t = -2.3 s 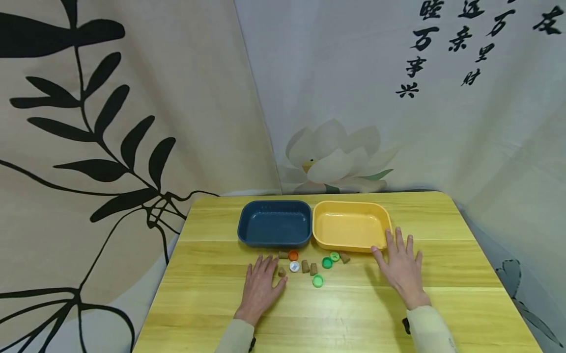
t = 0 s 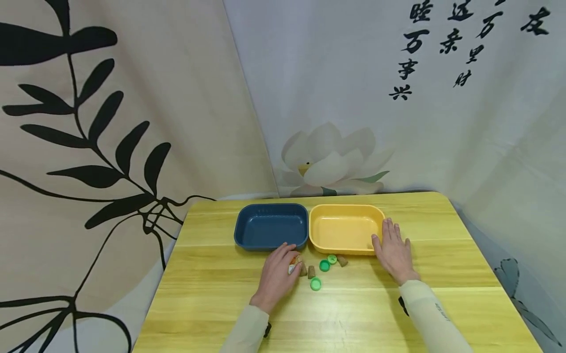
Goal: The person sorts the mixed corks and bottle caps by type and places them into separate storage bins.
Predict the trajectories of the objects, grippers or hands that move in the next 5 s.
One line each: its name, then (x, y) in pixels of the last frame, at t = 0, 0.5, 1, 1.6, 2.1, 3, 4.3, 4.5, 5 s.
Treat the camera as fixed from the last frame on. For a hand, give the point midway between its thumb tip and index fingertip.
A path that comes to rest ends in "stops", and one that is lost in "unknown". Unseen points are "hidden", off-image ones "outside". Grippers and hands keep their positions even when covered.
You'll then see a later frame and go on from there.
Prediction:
small brown cork: (299, 258) (322, 240) (323, 233) (318, 240) stops
light green bottle cap: (316, 283) (316, 283) (316, 283) (316, 283) (316, 283) (316, 283) (310, 284) (308, 284) (305, 289)
left hand: (296, 258) (317, 241) (318, 235) (317, 230) (310, 244) (303, 271) (298, 271) (297, 273) (297, 276)

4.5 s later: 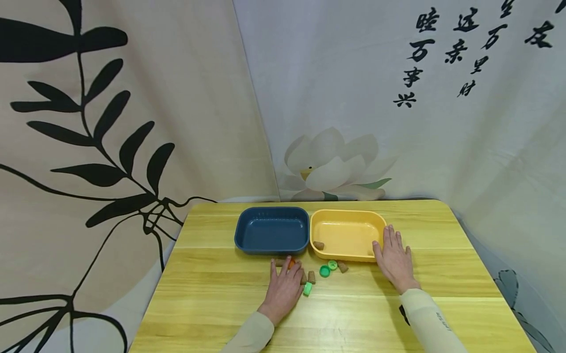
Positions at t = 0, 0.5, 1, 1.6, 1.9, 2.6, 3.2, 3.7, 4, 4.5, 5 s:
small brown cork: (304, 277) (304, 280) (306, 276) (323, 256) (332, 247) (337, 241) (332, 245) stops
left hand: (297, 278) (297, 280) (301, 274) (317, 256) (327, 249) (331, 242) (329, 234) (326, 249) (318, 258) (312, 272) (313, 278)

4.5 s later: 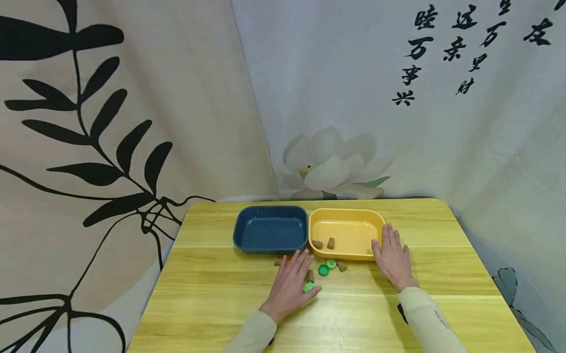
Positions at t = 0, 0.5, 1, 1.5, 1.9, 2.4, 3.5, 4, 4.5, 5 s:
small brown cork: (310, 276) (310, 276) (312, 278) (313, 280) (312, 275) (318, 265) (344, 239) (337, 248) stops
left hand: (311, 271) (312, 276) (309, 277) (308, 276) (309, 272) (316, 264) (342, 239) (337, 231) (303, 235) (262, 246)

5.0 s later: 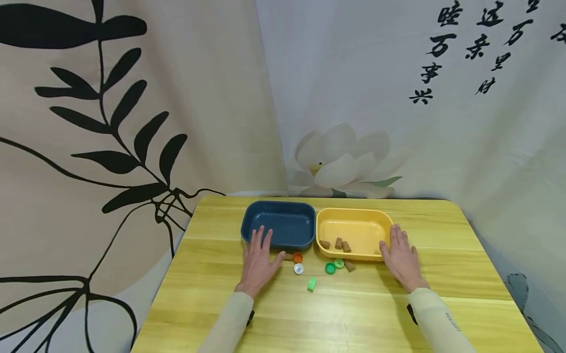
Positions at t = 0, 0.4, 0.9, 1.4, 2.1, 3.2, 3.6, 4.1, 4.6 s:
light green bottle cap: (312, 284) (312, 284) (312, 284) (312, 284) (312, 285) (300, 247) (295, 236) (296, 239) (297, 243)
left hand: (272, 240) (246, 231) stops
right hand: (382, 233) (382, 233) (377, 237) (320, 268) (305, 284) (293, 247) (289, 237) (292, 234) (307, 257)

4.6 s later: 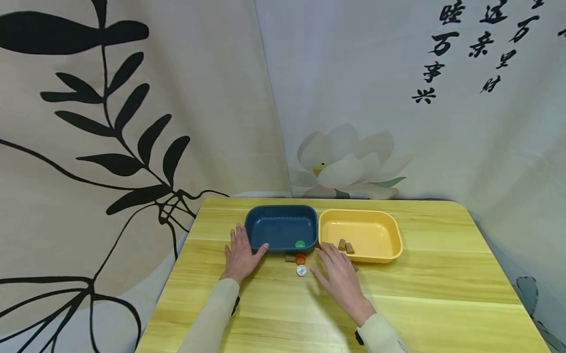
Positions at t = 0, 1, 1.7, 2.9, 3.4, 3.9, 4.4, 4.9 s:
white bottle cap: (302, 270) (299, 270) (295, 278) (288, 255) (284, 239) (285, 234) (288, 238) (288, 238)
right hand: (309, 258) (291, 278) (288, 280) (283, 255) (278, 239) (281, 234) (285, 235) (295, 255)

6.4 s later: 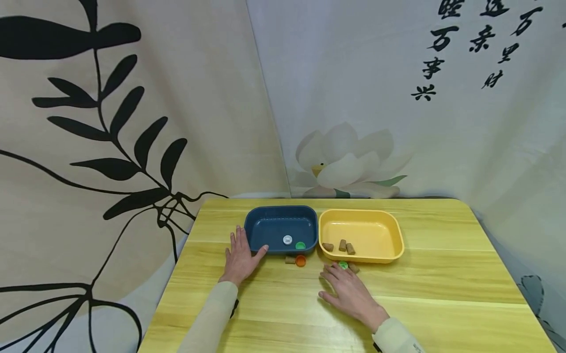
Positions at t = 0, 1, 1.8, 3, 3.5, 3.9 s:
dark green bottle cap: hidden (333, 282) (333, 283) (319, 277) (307, 263) (305, 248)
right hand: (315, 283) (320, 283) (327, 283) (312, 276) (299, 262) (297, 248)

